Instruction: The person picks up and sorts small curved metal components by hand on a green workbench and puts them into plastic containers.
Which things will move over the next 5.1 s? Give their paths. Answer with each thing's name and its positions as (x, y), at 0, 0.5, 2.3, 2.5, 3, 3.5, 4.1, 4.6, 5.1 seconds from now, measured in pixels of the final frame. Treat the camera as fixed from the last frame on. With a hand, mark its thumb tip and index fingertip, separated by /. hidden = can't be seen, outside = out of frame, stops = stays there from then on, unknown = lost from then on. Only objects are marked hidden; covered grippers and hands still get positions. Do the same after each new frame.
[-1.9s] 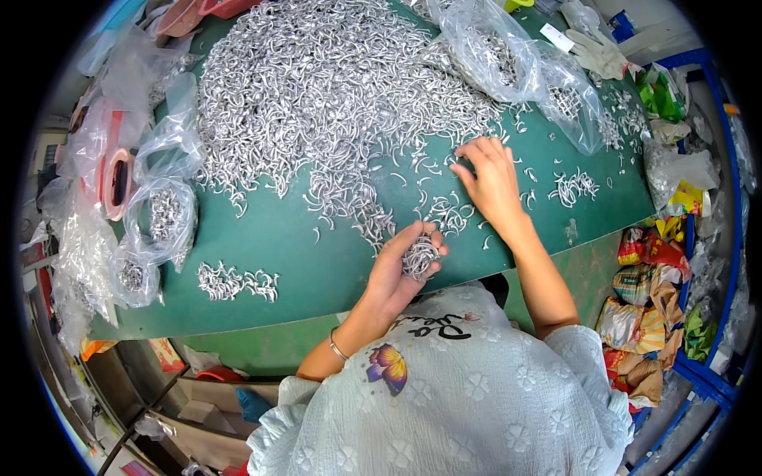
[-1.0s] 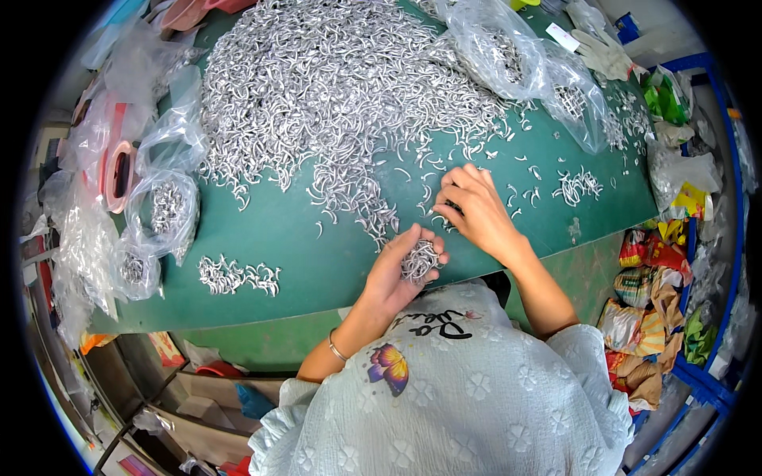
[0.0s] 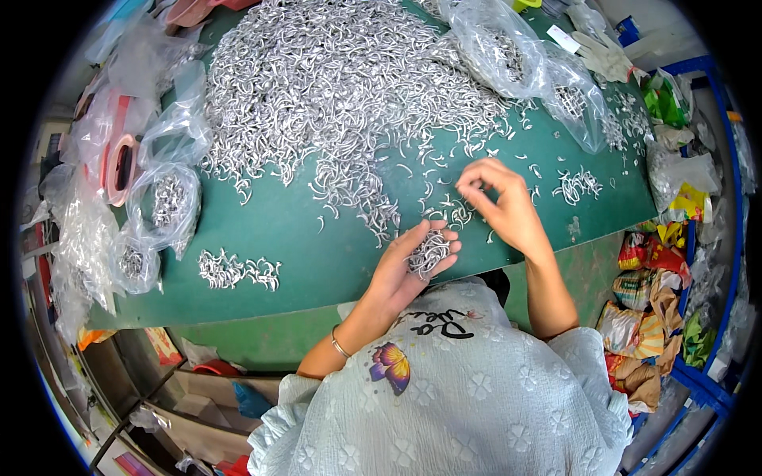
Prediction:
handful of curved metal pieces: (429, 252) (424, 253) (412, 254) (406, 253) (406, 253) (407, 253) (430, 258) (434, 256) (430, 251)
left hand: (420, 220)/(441, 223) (409, 220)/(436, 224) (408, 223)/(419, 221) (399, 220)/(409, 219) (400, 220)/(406, 217) (401, 220)/(407, 218) (425, 232)/(445, 232) (426, 227)/(448, 228) (420, 217)/(438, 222)
right hand: (459, 198)/(459, 194) (443, 210)/(436, 194) (499, 205)/(500, 192) (462, 213)/(468, 191) (462, 212)/(467, 201) (483, 206)/(482, 195) (482, 223)/(482, 212) (476, 235)/(476, 230) (474, 219)/(472, 215)

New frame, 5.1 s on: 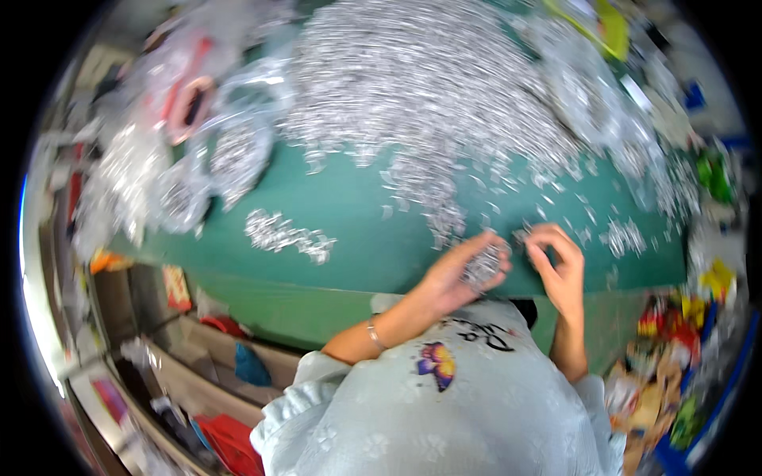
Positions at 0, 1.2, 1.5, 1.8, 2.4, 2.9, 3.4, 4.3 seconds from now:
left hand: (482, 231)/(496, 241) (179, 171)/(175, 168) (199, 175)/(176, 166) (186, 186)/(172, 164) (166, 189)/(162, 165) (320, 206)/(331, 179) (412, 227)/(429, 216) (418, 223)/(419, 211)
right hand: (530, 247)/(530, 242) (496, 233)/(492, 232) (496, 232)/(492, 231) (498, 231)/(494, 232) (506, 234)/(502, 232) (445, 251)/(453, 201) (491, 218)/(487, 206) (527, 207)/(529, 196)

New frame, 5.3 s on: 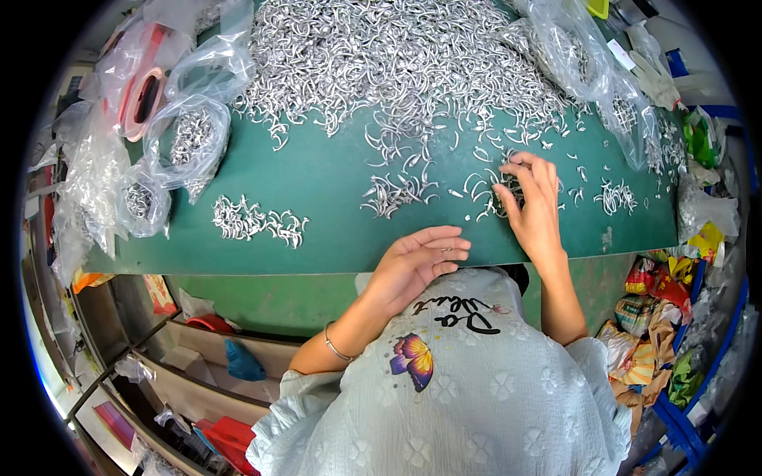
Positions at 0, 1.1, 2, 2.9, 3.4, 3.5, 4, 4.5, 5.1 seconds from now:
left hand: (439, 241)/(459, 229) (435, 250)/(461, 257) (430, 268)/(458, 263) (412, 245)/(440, 241) (427, 254)/(446, 247) (426, 256)/(445, 250) stops
right hand: (493, 191)/(499, 171) (467, 209)/(477, 202) (446, 203)/(447, 190) (406, 210)/(399, 185) (412, 193)/(416, 175) (403, 203)/(405, 181) (425, 184)/(414, 166) (436, 200)/(435, 184) (455, 202)/(453, 188)

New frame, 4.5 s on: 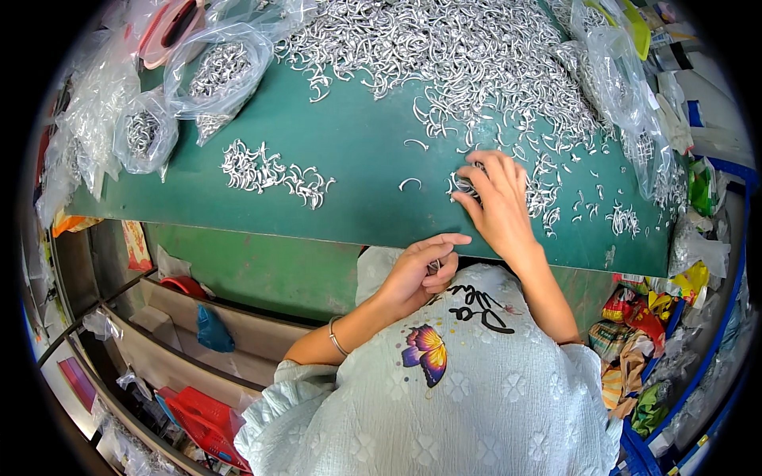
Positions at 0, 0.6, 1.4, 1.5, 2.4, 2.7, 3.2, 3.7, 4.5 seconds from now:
right hand: (467, 188)/(470, 172) (485, 193)/(488, 179) (510, 179)/(512, 171) (527, 175)/(526, 166) (499, 205)/(508, 178) (551, 193)/(555, 186) (513, 206)/(527, 184) (545, 173)/(536, 155) (530, 186)/(530, 176)

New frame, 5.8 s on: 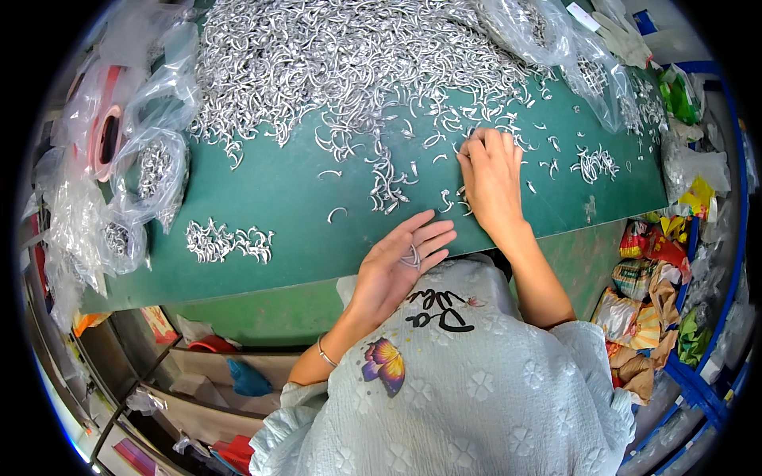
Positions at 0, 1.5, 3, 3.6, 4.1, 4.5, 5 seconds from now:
small bunch of curved metal pieces: (411, 257) (444, 221) hidden hidden hidden hidden hidden
left hand: (409, 230)/(433, 212) (436, 193)/(453, 174) (496, 188)/(511, 160) (502, 173)/(516, 157) (534, 178)/(548, 159) (504, 217)/(522, 200) (478, 228)/(497, 203)
right hand: (459, 159)/(464, 151) (496, 158)/(477, 152) (563, 160)/(575, 145) (563, 172)/(576, 153) (578, 173)/(584, 158) (538, 176)/(551, 145) (509, 154)/(509, 129)

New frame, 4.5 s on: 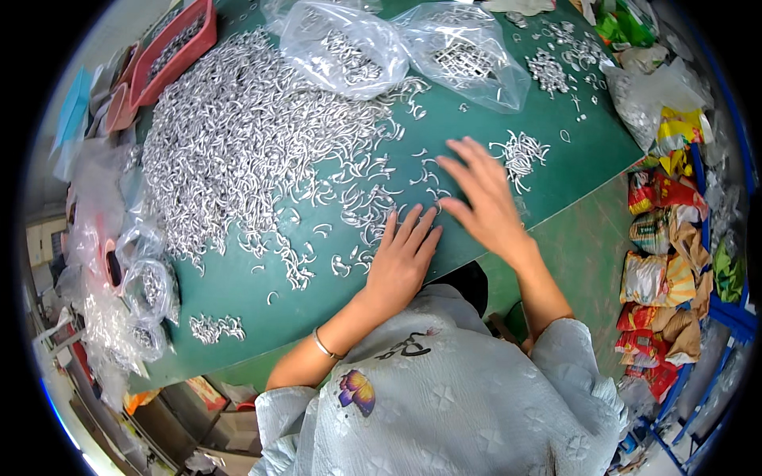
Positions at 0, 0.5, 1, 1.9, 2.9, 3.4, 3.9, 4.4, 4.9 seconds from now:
left hand: (426, 253)/(438, 230) (398, 274)/(404, 248) (400, 269)/(407, 244) (386, 260)/(388, 229) (387, 253)/(388, 236) (402, 241)/(400, 231) (395, 268)/(391, 250) (397, 265)/(392, 250) (371, 262)/(371, 253)
right hand: (444, 201)/(444, 164) (401, 194)/(389, 172) (417, 185)/(416, 175) (439, 251)/(435, 214) (406, 216)/(404, 206) (441, 222)/(441, 214) (441, 190)/(442, 173) (422, 201)/(423, 176) (416, 257)/(414, 235)

